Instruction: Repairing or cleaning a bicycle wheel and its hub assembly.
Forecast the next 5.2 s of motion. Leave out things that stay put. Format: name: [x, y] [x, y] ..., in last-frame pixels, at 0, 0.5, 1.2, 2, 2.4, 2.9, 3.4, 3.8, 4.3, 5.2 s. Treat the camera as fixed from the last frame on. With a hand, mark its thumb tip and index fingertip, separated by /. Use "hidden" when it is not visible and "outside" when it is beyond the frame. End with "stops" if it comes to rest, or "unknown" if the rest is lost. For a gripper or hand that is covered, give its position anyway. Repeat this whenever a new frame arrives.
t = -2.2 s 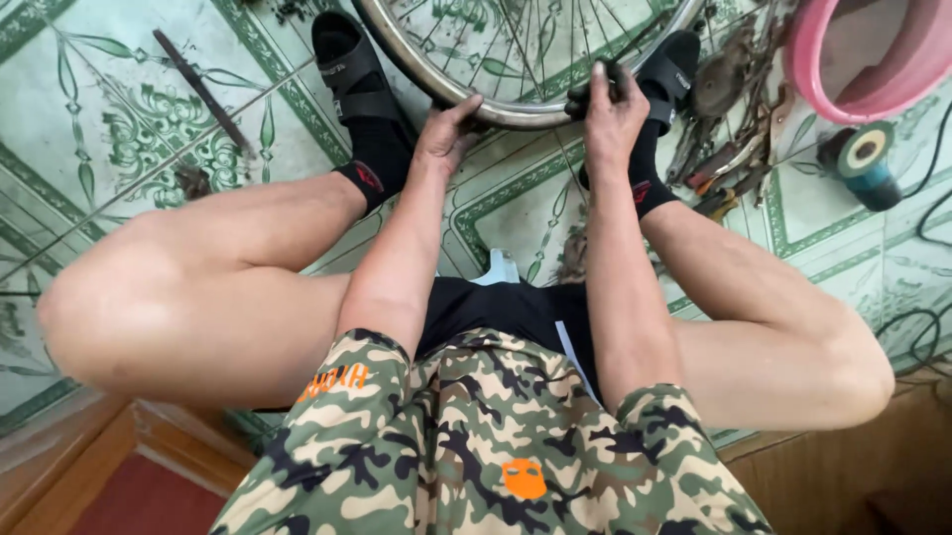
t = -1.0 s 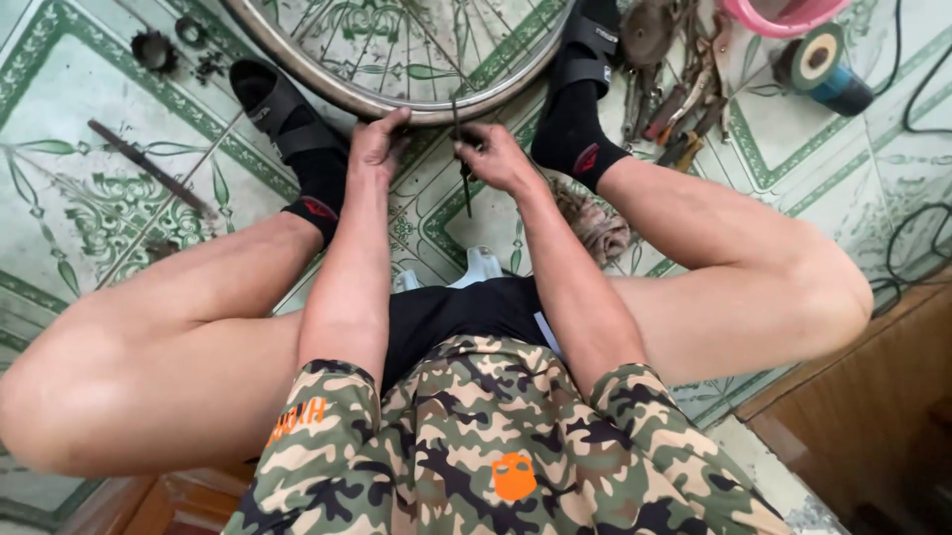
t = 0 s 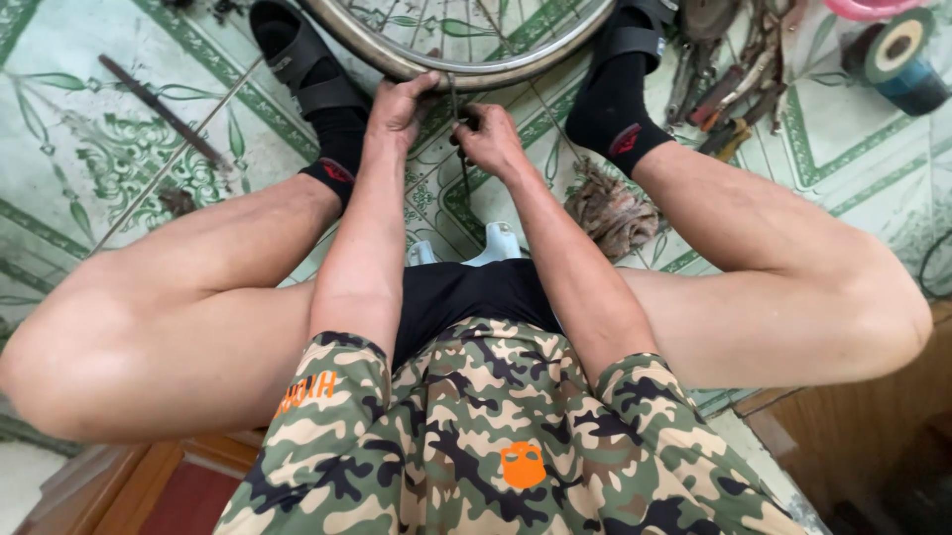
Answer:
spoked bicycle wheel: [458, 15] outside outside outside outside outside outside [439, 15] [434, 37] [414, 34]
thin metal rod tool: [460, 137] [466, 88] [475, 28] [520, 15] [500, 74] [487, 91] [476, 106] [454, 156] [448, 158] [457, 104]
left hand: [435, 77]/[434, 54] [442, 68]/[441, 49] [438, 70]/[435, 51] [432, 75]/[431, 65] [443, 66]/[434, 58] [423, 52]/[415, 43] [435, 52]/[430, 41] [418, 93]/[413, 76] [417, 94]/[416, 68] [425, 107]/[428, 90]
right hand: [455, 126]/[453, 120] [472, 99]/[467, 86] [472, 20]/[476, 8] [509, 2]/outside [489, 71]/[483, 57] [492, 87]/[518, 46] [458, 122]/[455, 104] [449, 145]/[443, 133] [441, 142]/[436, 133] [458, 107]/[449, 93]

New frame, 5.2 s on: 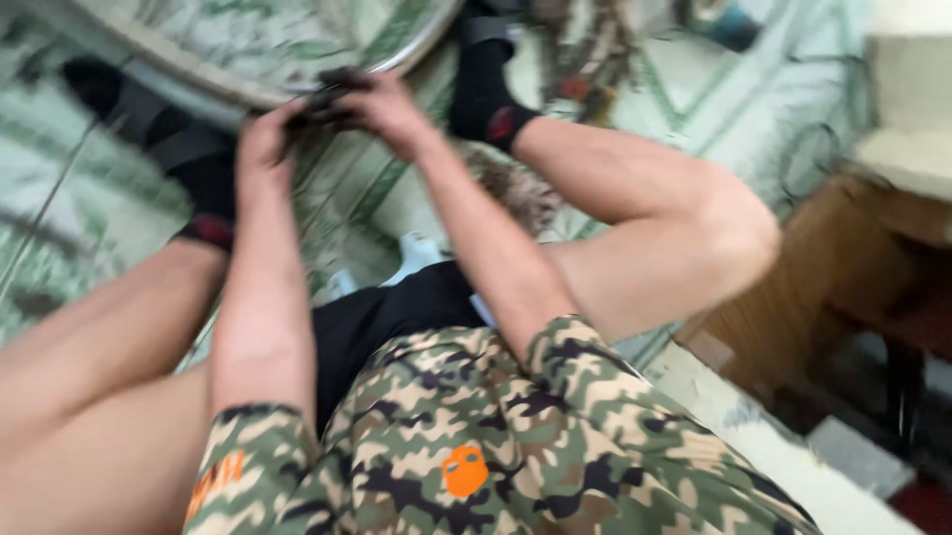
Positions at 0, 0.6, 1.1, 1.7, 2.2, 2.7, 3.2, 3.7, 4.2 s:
spoked bicycle wheel: [268, 22] outside outside outside outside outside outside outside outside
thin metal rod tool: [336, 92] [327, 27] [338, 14] outside [365, 58] [370, 76] [359, 126] [342, 131] [324, 98]
left hand: [303, 102]/[302, 83] [305, 88]/[300, 68] [303, 81]/[303, 63] [281, 68]/[281, 57] [281, 68]/[274, 62] [285, 60]/[274, 49] [293, 73]/[281, 54] [288, 73]/[276, 44] [285, 70]/[274, 51]
right hand: [338, 95]/[324, 81] [319, 25]/[327, 17] [323, 16]/[330, 11] outside [354, 52]/[347, 27] [376, 50]/[356, 43] [344, 109]/[336, 89] [331, 119]/[326, 107] [322, 101]/[313, 79]

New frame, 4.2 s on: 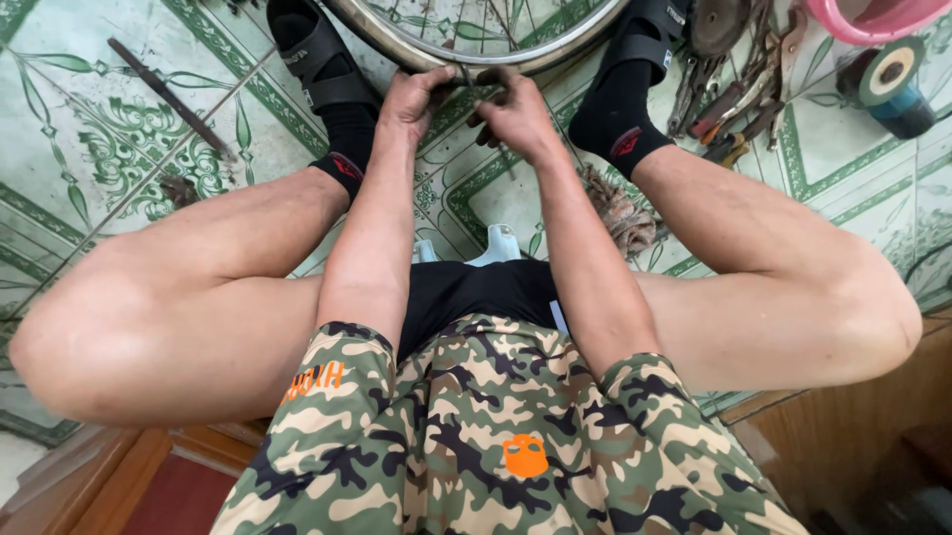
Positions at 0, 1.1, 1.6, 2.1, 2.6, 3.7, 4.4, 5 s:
spoked bicycle wheel: [476, 12] outside outside outside outside outside outside outside
thin metal rod tool: [479, 101] [512, 27] [518, 15] [566, 27] [522, 66] [490, 107] [487, 96] [489, 14]
left hand: [449, 71]/[445, 54] [461, 64]/[458, 45] [464, 71]/[461, 56] [469, 65]/[460, 51] [434, 53]/[428, 41] [455, 40]/[454, 17] [450, 38]/[448, 16] [448, 37]/[447, 26]
right hand: [477, 103]/[475, 83] [506, 10]/[509, 13] [498, 18]/[501, 17] [571, 12]/[569, 15] [539, 46]/[535, 19] [483, 100]/[478, 87] [477, 81]/[472, 72] outside

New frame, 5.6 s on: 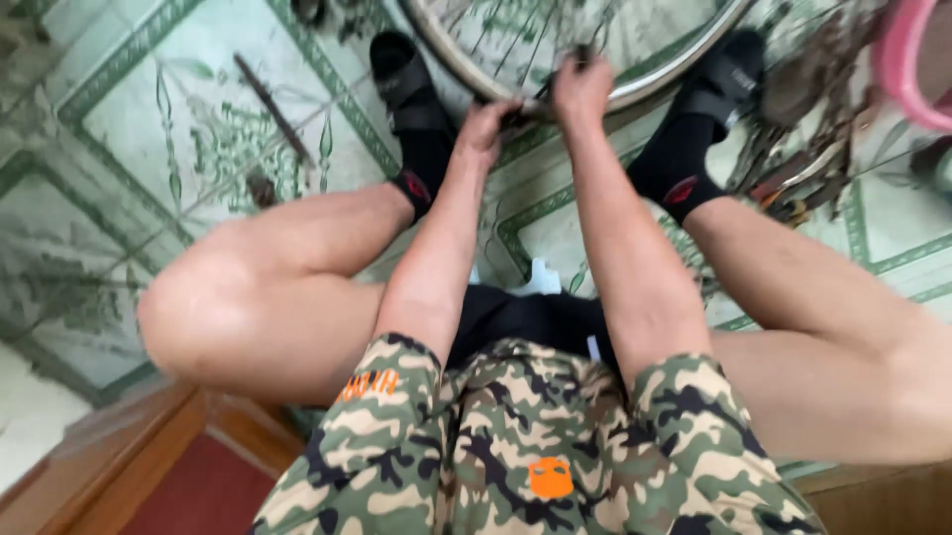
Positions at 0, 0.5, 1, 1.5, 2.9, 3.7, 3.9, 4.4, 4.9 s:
spoked bicycle wheel: [573, 22] outside outside outside outside [560, 27] [557, 36] [525, 10] outside
thin metal rod tool: [568, 71] [587, 100] [618, 111] [597, 112] [551, 140] [544, 85] [576, 72] [571, 72] [538, 52]
left hand: [518, 96]/[516, 85] [517, 90]/[511, 71] [506, 83]/[495, 63] [494, 106]/[483, 90] [543, 72]/[544, 53] [512, 99]/[512, 83] [516, 104]/[514, 91] [510, 107]/[507, 93] [510, 100]/[504, 80]
right hand: [578, 50]/[578, 58] [602, 75]/[593, 77] [631, 83]/[626, 90] [600, 104]/[608, 79] [546, 126]/[543, 116] [538, 78]/[540, 81] [559, 57]/[555, 61] [559, 61]/[561, 59] [529, 55]/[532, 51]

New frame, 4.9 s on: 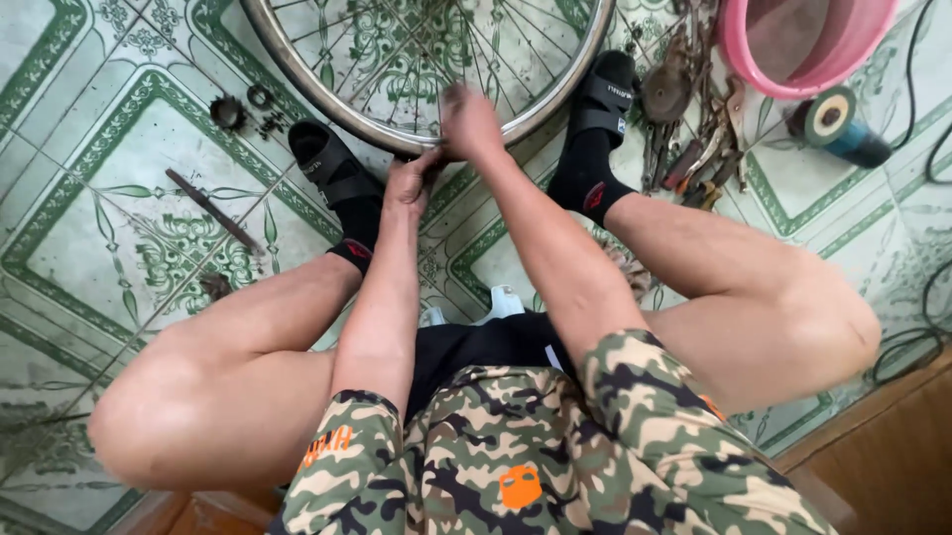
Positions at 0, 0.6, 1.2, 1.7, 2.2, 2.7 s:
spoked bicycle wheel: [428, 27] [405, 36] [406, 96] [430, 48] [454, 99] [453, 110]
thin metal rod tool: [452, 107] [481, 110] [498, 129] [499, 152] [496, 171] [470, 213]
left hand: [435, 154]/[427, 136] [432, 157]/[419, 136] [425, 146]/[414, 134] [446, 157]/[430, 142] [425, 169]/[415, 157] [437, 158]/[433, 146]
right hand: [444, 111]/[446, 106] [482, 100]/[482, 108] [500, 112]/[498, 96] [507, 134]/[509, 122] [496, 167]/[493, 152] [466, 203]/[460, 196]

